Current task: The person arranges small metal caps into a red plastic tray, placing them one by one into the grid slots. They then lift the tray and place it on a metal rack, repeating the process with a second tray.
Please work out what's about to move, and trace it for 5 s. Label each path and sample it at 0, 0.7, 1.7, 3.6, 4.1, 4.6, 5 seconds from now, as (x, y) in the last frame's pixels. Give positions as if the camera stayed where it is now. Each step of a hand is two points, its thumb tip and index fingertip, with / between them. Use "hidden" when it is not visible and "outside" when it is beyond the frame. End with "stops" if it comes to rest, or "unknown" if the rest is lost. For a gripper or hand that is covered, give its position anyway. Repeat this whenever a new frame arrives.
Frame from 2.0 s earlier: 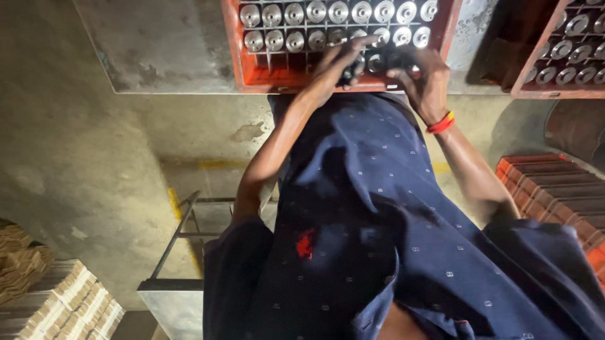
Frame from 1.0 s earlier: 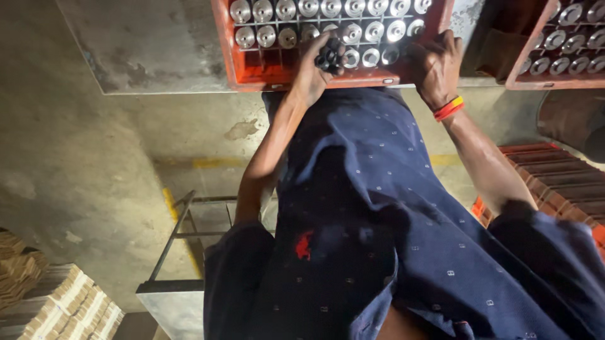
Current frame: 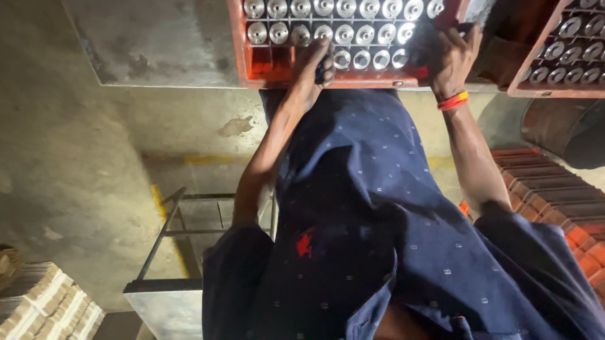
handful of small black rings: (324, 68) (360, 70) (347, 59) (338, 49) (322, 51) (312, 49) (315, 49)
left hand: (323, 44)/(330, 53) (363, 39)/(368, 46) (353, 42)/(358, 17) (349, 33)/(353, 19) (320, 23)/(326, 31) (309, 24)/(321, 28) (309, 24)/(319, 29)
right hand: (430, 50)/(430, 38) (376, 54)/(380, 49) (398, 33)/(403, 27) (381, 22)/outside unknown

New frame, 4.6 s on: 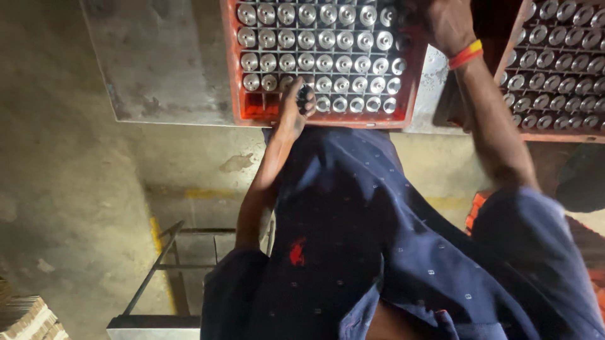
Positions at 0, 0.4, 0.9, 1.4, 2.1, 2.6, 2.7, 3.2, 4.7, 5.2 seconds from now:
handful of small black rings: (303, 97) (306, 98) (305, 103) (310, 104) (307, 121) (290, 114) (298, 111) (335, 111) (330, 94) (326, 100)
left hand: (300, 78)/(311, 81) (301, 78)/(310, 82) (300, 83)/(307, 88) (305, 83)/(317, 75) (306, 103)/(312, 112) (291, 97)/(300, 106) (298, 98)/(307, 99) (342, 105)/(344, 94) (329, 84)/(338, 78) (330, 86)/(333, 82)
right hand: (403, 26)/(412, 9) (428, 13)/(426, 11) unknown

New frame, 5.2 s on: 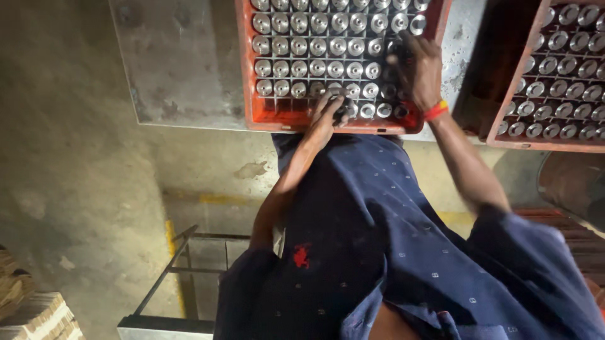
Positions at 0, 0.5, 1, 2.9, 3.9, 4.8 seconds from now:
handful of small black rings: (338, 110) (347, 103) (336, 109) (299, 111) hidden (319, 105)
left hand: (343, 96)/(346, 92) (344, 91)/(350, 87) (333, 91)/(336, 92) (293, 93)/(300, 94) (315, 89)/(336, 81) (305, 88)/(323, 70)
right hand: (394, 58)/(397, 45) (373, 91)/(371, 86) (406, 30)/(402, 24) unknown

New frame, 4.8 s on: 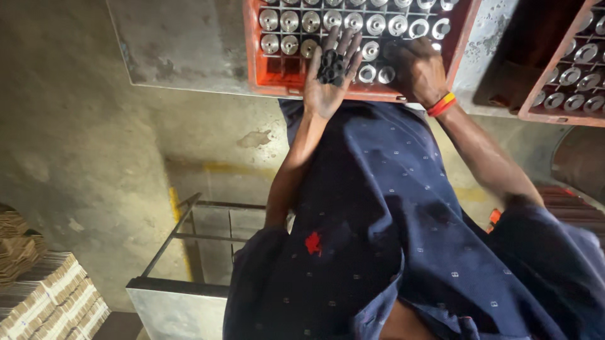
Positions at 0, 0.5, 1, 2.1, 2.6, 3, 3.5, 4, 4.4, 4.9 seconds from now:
handful of small black rings: (331, 67) (341, 62) (346, 61) (356, 66) (345, 62) (348, 59) (353, 64) (349, 68) (369, 82) (348, 75)
left hand: (316, 47)/(337, 25) (325, 41)/(349, 20) (332, 40)/(357, 24) (348, 42)/(372, 31) (329, 42)/(356, 22) (334, 37)/(362, 16) (344, 41)/(369, 25) (345, 43)/(362, 44) (374, 59)/(381, 69) (351, 52)/(358, 62)
right hand: (394, 71)/(391, 55) (380, 67)/(389, 53) (396, 53)/(399, 45) (387, 62)/(387, 48) (419, 12)/(411, 4) (414, 9)/outside (413, 15)/(410, 13) outside (377, 58)/(376, 50) unknown

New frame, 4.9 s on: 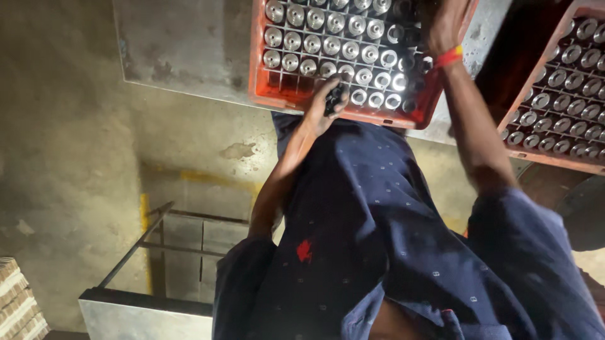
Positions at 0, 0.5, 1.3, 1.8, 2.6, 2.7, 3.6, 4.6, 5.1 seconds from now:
handful of small black rings: (334, 98) (330, 100) (315, 131) (310, 114) (334, 101) (332, 101) (335, 98) (340, 100) (350, 93)
left hand: (338, 77)/(344, 87) (327, 79)/(343, 67) (313, 113)/(322, 117) (315, 94)/(325, 101) (332, 84)/(339, 84) (333, 83)/(337, 86) (329, 80)/(340, 84) (344, 80)/(351, 79) (355, 73)/(364, 69)

